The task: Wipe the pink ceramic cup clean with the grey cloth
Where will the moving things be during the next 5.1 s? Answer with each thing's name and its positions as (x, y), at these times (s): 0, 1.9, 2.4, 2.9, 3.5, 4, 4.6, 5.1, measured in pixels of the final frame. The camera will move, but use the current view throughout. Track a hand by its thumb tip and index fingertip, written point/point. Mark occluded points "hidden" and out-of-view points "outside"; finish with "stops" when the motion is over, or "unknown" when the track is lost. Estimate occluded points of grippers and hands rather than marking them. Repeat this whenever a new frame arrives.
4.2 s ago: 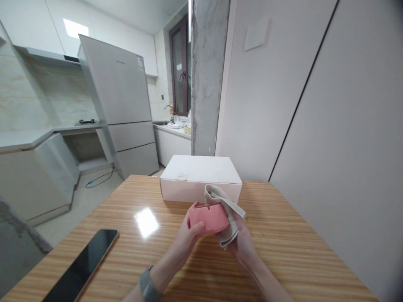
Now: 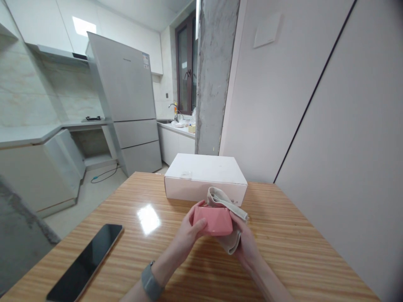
pink ceramic cup: (213, 221) (207, 219) (215, 233) (215, 233) (206, 219) (205, 213) (208, 215) (205, 212)
grey cloth: (231, 216) (227, 220) (236, 216) (239, 220) (229, 223) (224, 226) stops
left hand: (206, 218)/(206, 201) (203, 212)/(195, 200) (201, 211)/(214, 221) (203, 218)/(221, 230) (190, 204)/(215, 221) (201, 215)/(205, 203) (202, 211)/(196, 203) (213, 225)/(195, 199)
right hand: (229, 211)/(222, 203) (234, 216)/(224, 207) (244, 206)/(226, 204) (234, 213)/(227, 209) (229, 214)/(222, 212) (228, 212)/(217, 208) stops

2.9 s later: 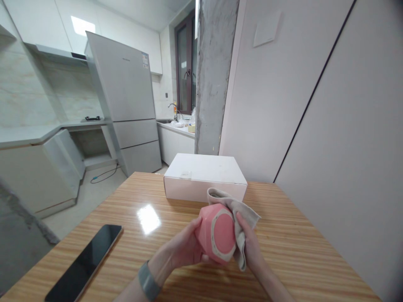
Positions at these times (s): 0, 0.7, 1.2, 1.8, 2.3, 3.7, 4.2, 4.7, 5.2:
pink ceramic cup: (215, 233) (206, 219) (204, 213) (207, 214) (205, 212) (212, 222) (207, 217) (215, 224) (207, 212)
grey cloth: (239, 220) (229, 222) (224, 226) (225, 227) (224, 226) (228, 218) (226, 221) (229, 214) (225, 222)
left hand: (203, 218)/(220, 229) (190, 204)/(215, 221) (201, 214)/(205, 203) (201, 211)/(196, 203) (213, 224)/(195, 199) (208, 222)/(201, 201) (214, 228)/(196, 200) (219, 238)/(203, 202) (215, 230)/(196, 197)
right hand: (234, 212)/(227, 209) (229, 214)/(222, 212) (228, 211)/(217, 208) (228, 210)/(216, 208) (228, 210)/(217, 208) (231, 209)/(221, 205) (231, 211)/(220, 208) stops

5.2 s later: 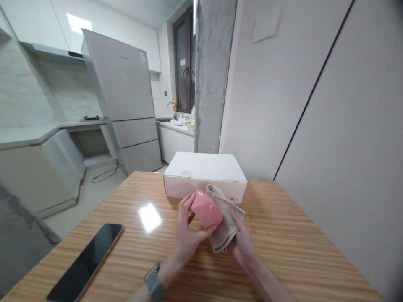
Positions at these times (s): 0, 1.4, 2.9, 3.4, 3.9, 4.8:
pink ceramic cup: (207, 211) (213, 214) (214, 222) (216, 223) (208, 221) (213, 222)
grey cloth: (225, 220) (234, 215) (230, 222) (231, 216) (224, 224) (228, 220)
left hand: (215, 228)/(196, 196) (213, 222)/(200, 197) (205, 211)/(205, 207) (222, 241)/(207, 204) (202, 209)/(202, 208) (210, 220)/(204, 206)
right hand: (229, 208)/(219, 207) (234, 208)/(224, 206) (228, 212)/(214, 212) (229, 209)/(215, 211) (226, 215)/(212, 214) (226, 211)/(213, 209)

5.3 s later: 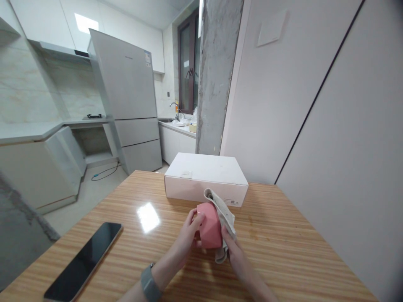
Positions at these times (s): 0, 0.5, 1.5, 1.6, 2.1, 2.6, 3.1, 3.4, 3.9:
pink ceramic cup: (209, 226) (210, 223) (196, 213) (195, 212) (198, 212) (212, 219) (262, 222) (269, 229) (270, 230)
grey cloth: (225, 221) (228, 220) (215, 237) (221, 253) outside (297, 301) (302, 300) stops
left hand: (205, 212)/(206, 211) (216, 226)/(202, 206) unknown
right hand: (223, 224)/(213, 217) (227, 216)/(217, 214) (217, 256)/(202, 231) (223, 260)/(211, 231) (276, 257)/(268, 270) (299, 274)/(296, 240) (310, 268)/(308, 248) (317, 281)/(310, 262) (285, 251)/(278, 237)

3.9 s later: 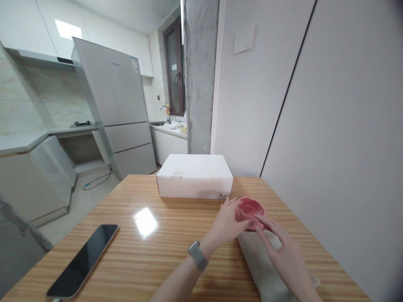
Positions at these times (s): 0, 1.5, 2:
left hand: (256, 223)/(249, 203) (198, 263)/(197, 276) (198, 263)/(197, 276)
right hand: (259, 228)/(256, 218) (203, 268)/(205, 280) (203, 269)/(205, 281)

